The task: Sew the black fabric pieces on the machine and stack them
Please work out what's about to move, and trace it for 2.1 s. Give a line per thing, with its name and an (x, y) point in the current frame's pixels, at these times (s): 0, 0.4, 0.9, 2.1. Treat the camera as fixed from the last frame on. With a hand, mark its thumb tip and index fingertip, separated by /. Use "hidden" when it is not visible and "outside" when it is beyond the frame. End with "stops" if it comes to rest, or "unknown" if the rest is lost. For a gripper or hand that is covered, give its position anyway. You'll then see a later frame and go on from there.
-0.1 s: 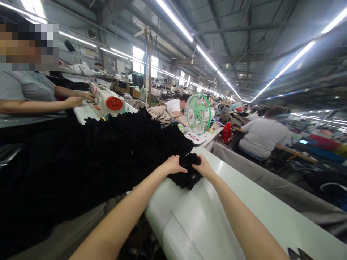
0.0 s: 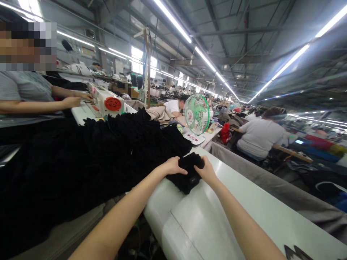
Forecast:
bundle of folded black fabric pieces: (187, 173) (212, 219) (211, 237) (185, 198)
left hand: (186, 174)/(182, 162) (210, 220)/(213, 191) (221, 228)/(209, 202) (169, 166)/(174, 169)
right hand: (193, 163)/(195, 160) (218, 201)/(225, 183) (235, 241)/(228, 218) (193, 207)/(190, 187)

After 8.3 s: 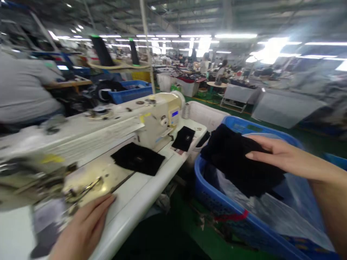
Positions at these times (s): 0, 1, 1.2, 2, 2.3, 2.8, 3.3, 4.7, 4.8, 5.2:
stack of long black fabric pieces: (241, 160) (129, 164) (129, 162) (142, 169) stops
right hand: (244, 156)/(233, 148) (119, 180)/(124, 180) (111, 169)/(126, 162) outside outside outside outside outside outside outside

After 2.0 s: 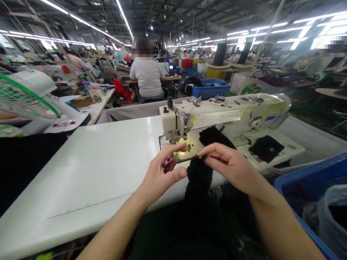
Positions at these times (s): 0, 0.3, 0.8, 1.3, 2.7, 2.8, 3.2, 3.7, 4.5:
black fabric piece with label: (198, 182) (177, 189) (166, 191) (172, 192) (169, 186) (170, 184) (171, 179) (170, 174) (170, 174)
small pink thread snips: (168, 160) (156, 158) (150, 151) (171, 163) (194, 197) (195, 196) (191, 197) (187, 198) (187, 198)
left hand: (189, 165)/(185, 149) (176, 166)/(174, 163) (162, 160)/(161, 159) (171, 169)/(171, 171) (170, 155)/(170, 157) (171, 155)/(172, 157) (173, 154)/(172, 156) (171, 153)/(174, 153) (171, 152)/(174, 151)
right hand: (205, 160)/(201, 156) (175, 165)/(177, 165) (178, 191)/(176, 190) (179, 164)/(175, 163) (182, 199)/(183, 193) (182, 197)/(184, 196) (190, 196)/(180, 192) (189, 192)/(182, 191) (188, 191)/(182, 191)

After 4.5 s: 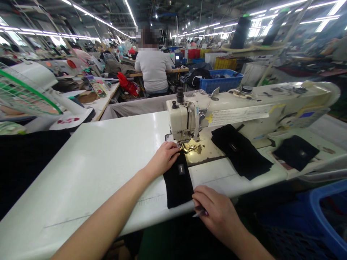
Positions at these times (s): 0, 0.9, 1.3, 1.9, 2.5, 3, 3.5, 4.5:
black fabric piece with label: (178, 179) (178, 168) (177, 162) (173, 146) (168, 134) (167, 133) (163, 132) (140, 137)
small pink thread snips: (200, 212) (201, 213) (197, 198) (188, 170) (191, 166) (230, 157) (233, 155) (250, 210)
left hand: (179, 154)/(182, 152) (187, 205)/(194, 197) (187, 200)/(192, 188) (183, 173)/(187, 166) (180, 155)/(183, 151) (179, 154)/(183, 149) (170, 147)/(175, 144) (192, 147)/(211, 168)
right hand: (201, 202)/(193, 202) (204, 205)/(192, 196) (202, 196)/(191, 189) (193, 168)/(187, 165) (194, 164)/(189, 160) (224, 154)/(224, 149) (228, 152)/(230, 149) (236, 189)/(221, 185)

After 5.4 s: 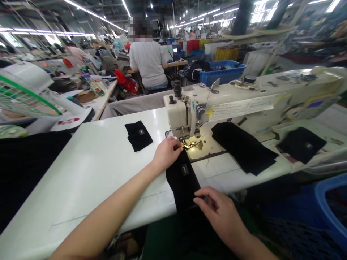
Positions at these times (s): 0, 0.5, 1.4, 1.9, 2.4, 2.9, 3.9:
black fabric piece with label: (183, 181) (179, 179) (179, 176) (178, 164) (177, 160) (174, 146) (165, 130)
small pink thread snips: (209, 201) (205, 211) (202, 205) (204, 213) (199, 197) (193, 174) (192, 166)
left hand: (180, 148)/(181, 149) (180, 150)/(183, 151) (180, 148)/(182, 148) (191, 203)/(196, 195) (189, 198)/(195, 187) (185, 176)/(189, 168) (179, 151)/(182, 147)
right hand: (198, 200)/(196, 197) (206, 198)/(193, 195) (204, 197)/(194, 194) (207, 201)/(194, 192) (203, 192)/(192, 186) (195, 171)/(188, 168) (193, 164)/(188, 159)

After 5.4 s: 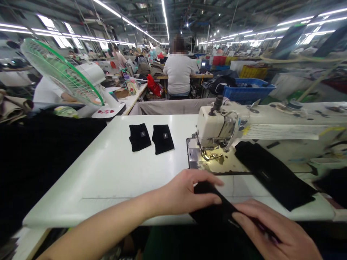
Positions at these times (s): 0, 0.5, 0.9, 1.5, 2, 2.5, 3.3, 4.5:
black fabric piece with label: (220, 220) (198, 197) (199, 193) (199, 185) (198, 184) (201, 183) (199, 166) (195, 145)
small pink thread snips: hidden (239, 227) (233, 226) (223, 223) (220, 220) (221, 225) (218, 207) (287, 176)
left hand: (221, 203)/(222, 183) (199, 162)/(199, 165) (203, 161)/(201, 163) (203, 157)/(202, 158) (202, 156)/(204, 157) (205, 175)/(207, 173) (209, 207)/(217, 199) (203, 172)/(208, 167)

